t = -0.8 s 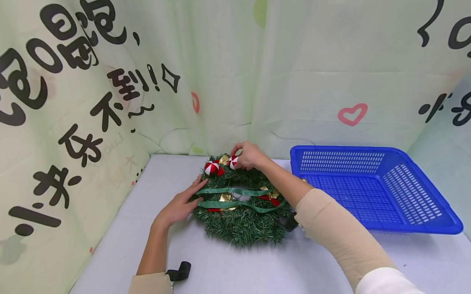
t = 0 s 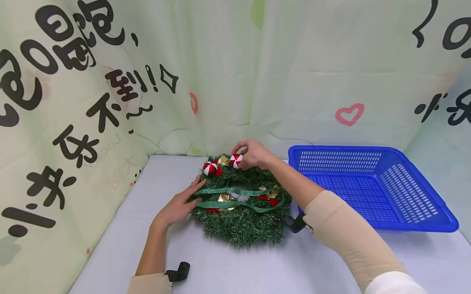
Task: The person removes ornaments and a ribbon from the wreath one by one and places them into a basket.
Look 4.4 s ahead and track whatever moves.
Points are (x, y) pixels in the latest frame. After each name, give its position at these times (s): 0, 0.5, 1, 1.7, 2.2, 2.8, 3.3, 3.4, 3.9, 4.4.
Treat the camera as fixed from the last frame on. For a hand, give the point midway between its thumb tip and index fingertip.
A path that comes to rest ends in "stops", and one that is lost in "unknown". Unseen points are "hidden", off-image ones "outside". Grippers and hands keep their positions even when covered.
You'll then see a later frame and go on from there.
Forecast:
red and white striped ball ornament: (236, 161) (243, 161) (250, 163) (265, 166) (280, 171) (305, 180) (314, 178) (314, 178) (309, 175) (306, 179)
right hand: (243, 161) (250, 161) (257, 164) (271, 166) (287, 172) (311, 181) (319, 179) (319, 178) (316, 174) (314, 175)

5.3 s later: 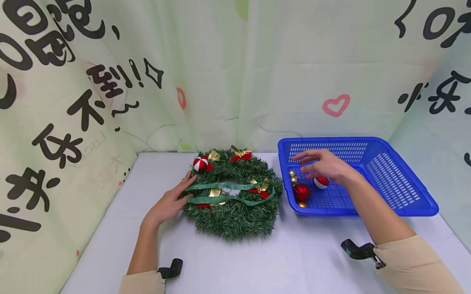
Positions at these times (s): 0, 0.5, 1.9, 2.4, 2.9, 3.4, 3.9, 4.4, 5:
right hand: (302, 165) (295, 162) (261, 150) (247, 149) (234, 151) (224, 154) (214, 157) (210, 159) (206, 160)

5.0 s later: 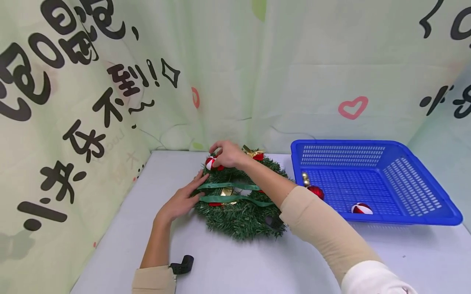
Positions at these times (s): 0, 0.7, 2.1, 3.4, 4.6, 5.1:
red and white striped ball ornament: (212, 163) (213, 164) (221, 161) (245, 160) (281, 170) (298, 176)
right hand: (218, 159) (218, 161) (226, 160) (250, 159) (286, 169) (302, 174)

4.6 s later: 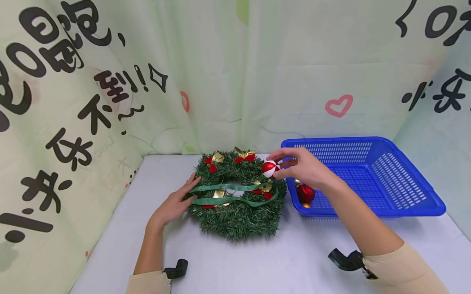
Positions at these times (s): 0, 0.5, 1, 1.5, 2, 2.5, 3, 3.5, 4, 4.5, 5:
red and white striped ball ornament: (270, 169) (287, 174) (303, 178) (312, 185) (318, 193) (315, 199) (315, 200) (325, 204) stops
right hand: (276, 168) (291, 173) (307, 175) (316, 181) (320, 190) (319, 193) (319, 193) (320, 191) (316, 188) (306, 182) (290, 181)

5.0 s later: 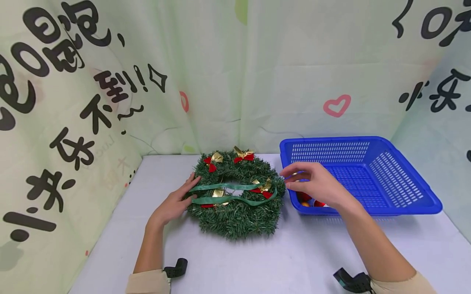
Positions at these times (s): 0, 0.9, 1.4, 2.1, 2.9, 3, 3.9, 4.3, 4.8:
green ribbon: (232, 193) (232, 193) (232, 193) (233, 193) (236, 191) (237, 189) (250, 175) (263, 173) (277, 172)
right hand: (288, 180) (273, 186) (268, 189) (266, 190) (269, 179) (270, 177) (294, 158) (304, 151) (320, 144)

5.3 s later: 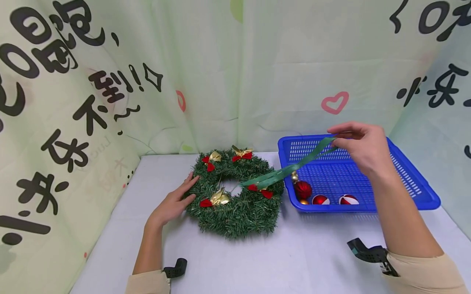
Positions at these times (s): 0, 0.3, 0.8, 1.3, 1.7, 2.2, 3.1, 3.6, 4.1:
green ribbon: (290, 169) (301, 163) (320, 162) (321, 163) (318, 170) (306, 181) (299, 184) (295, 181) hidden
right hand: (334, 136) (343, 133) (361, 128) (361, 128) (342, 138) (313, 157) (297, 175) (296, 179) unknown

